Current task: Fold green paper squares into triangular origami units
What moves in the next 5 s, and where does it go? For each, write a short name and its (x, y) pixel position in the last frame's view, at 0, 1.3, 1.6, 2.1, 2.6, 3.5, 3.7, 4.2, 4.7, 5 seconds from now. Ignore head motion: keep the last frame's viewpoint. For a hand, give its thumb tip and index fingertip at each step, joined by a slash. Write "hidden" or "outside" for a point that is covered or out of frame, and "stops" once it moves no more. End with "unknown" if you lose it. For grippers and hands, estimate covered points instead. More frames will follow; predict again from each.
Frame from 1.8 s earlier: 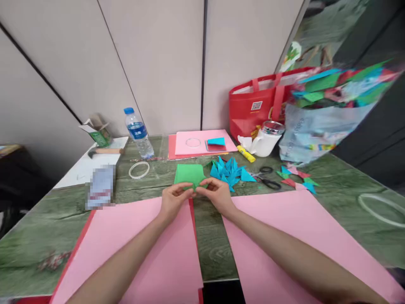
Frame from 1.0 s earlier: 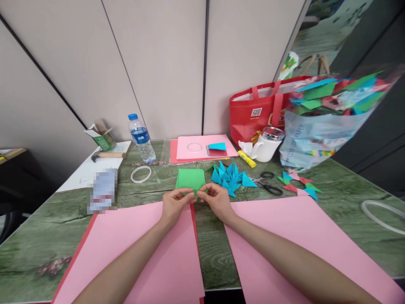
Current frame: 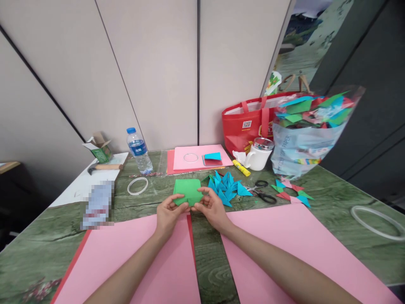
green folded origami unit: (189, 200) (189, 204) (190, 203) (193, 208) (191, 208) (191, 205) (192, 206) (192, 208) (192, 205) (217, 179)
left hand: (189, 204)/(183, 196) (186, 204)/(187, 201) (192, 204)/(188, 202) (194, 207)/(190, 214) (191, 206)/(190, 204) (189, 204)/(192, 202) (192, 206)/(192, 204) (198, 212)/(194, 217) (191, 207)/(189, 207) (186, 207)/(184, 191)
right hand: (195, 204)/(199, 192) (196, 204)/(196, 201) (196, 200)/(201, 204) (195, 203)/(199, 197) (195, 205)/(195, 200) (197, 205)/(192, 201) (197, 203)/(194, 203) (195, 205)/(195, 207) (193, 207)/(196, 213) (213, 186)/(210, 186)

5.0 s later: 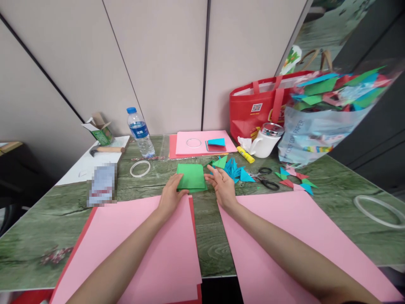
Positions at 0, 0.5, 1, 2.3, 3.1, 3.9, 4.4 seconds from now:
green paper square: (190, 176) (189, 174) (191, 174) (190, 184) stops
left hand: (187, 190)/(185, 175) (181, 183)/(184, 183) (189, 186)/(173, 164) (189, 185)/(186, 174) (190, 186)/(183, 171) (190, 186)/(188, 179) (190, 187)/(188, 179)
right hand: (215, 170)/(212, 170) (202, 184)/(200, 173) (203, 182)/(204, 184) (200, 185)/(200, 179) (200, 185)/(199, 179) (201, 184)/(203, 179) (200, 185)/(200, 179)

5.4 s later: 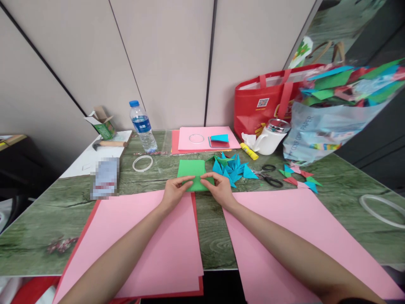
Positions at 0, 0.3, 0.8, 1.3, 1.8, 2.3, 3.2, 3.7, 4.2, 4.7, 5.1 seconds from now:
left hand: (193, 182)/(195, 178) (193, 182)/(195, 178) (192, 182)/(194, 176) (192, 182)/(193, 176) (186, 178)/(188, 172) (187, 178)/(187, 172) (196, 184)/(183, 164) (200, 189)/(196, 184) (195, 184)/(193, 184) (198, 188)/(195, 179) (198, 188)/(194, 179)
right hand: (203, 180)/(201, 179) (198, 187)/(206, 165) (197, 188)/(201, 171) (198, 188)/(203, 176) (200, 184)/(203, 174) (200, 184)/(204, 180) (202, 182)/(201, 180) (202, 183)/(201, 180) (204, 180)/(203, 178) (204, 181)/(203, 178) (200, 188)/(201, 178)

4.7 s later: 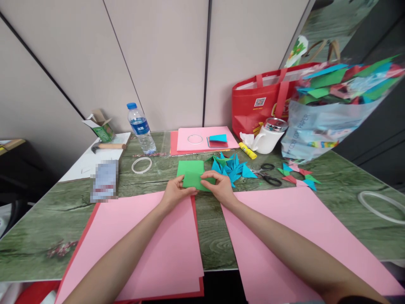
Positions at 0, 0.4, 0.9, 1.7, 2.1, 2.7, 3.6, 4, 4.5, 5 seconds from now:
green paper square: (195, 181) (196, 182) (187, 172) (191, 175) (196, 184) (195, 183) (196, 184) (198, 182) (192, 180) (194, 180)
left hand: (197, 189)/(194, 180) (197, 189)/(193, 180) (186, 179)/(182, 173) (186, 178)/(186, 175) (191, 183)/(190, 182) (195, 186)/(195, 173) (188, 186)/(195, 181) (198, 199)/(203, 181) (189, 179)/(189, 181) (194, 185)/(190, 170)
right hand: (203, 182)/(202, 178) (199, 189)/(199, 178) (203, 184)/(202, 170) (205, 178)/(203, 172) (200, 180)/(199, 185) (196, 190)/(199, 181) (213, 169)/(204, 172) (204, 178)/(205, 171) (197, 187)/(198, 178) (201, 183)/(201, 176)

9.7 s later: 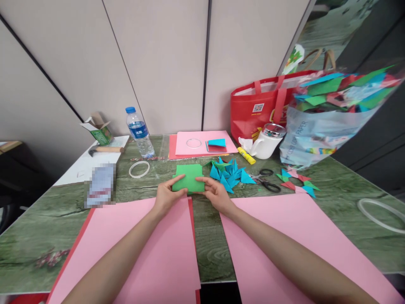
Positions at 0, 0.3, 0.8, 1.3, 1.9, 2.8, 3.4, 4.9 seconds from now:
green paper square: (189, 183) (191, 183) (193, 183) (196, 180) (189, 183) (197, 179) stops
left hand: (188, 190)/(184, 176) (190, 193)/(187, 176) (187, 192)/(187, 174) (184, 183)/(178, 169) (189, 186)/(175, 167) (196, 202)/(198, 190) (195, 194)/(191, 183) (193, 190)/(190, 188)
right hand: (203, 193)/(195, 180) (196, 193)/(195, 188) (198, 191)/(196, 184) (202, 186)/(206, 168) (194, 199)/(194, 178) (206, 181)/(202, 177) (194, 198)/(197, 180) (194, 196)/(197, 190)

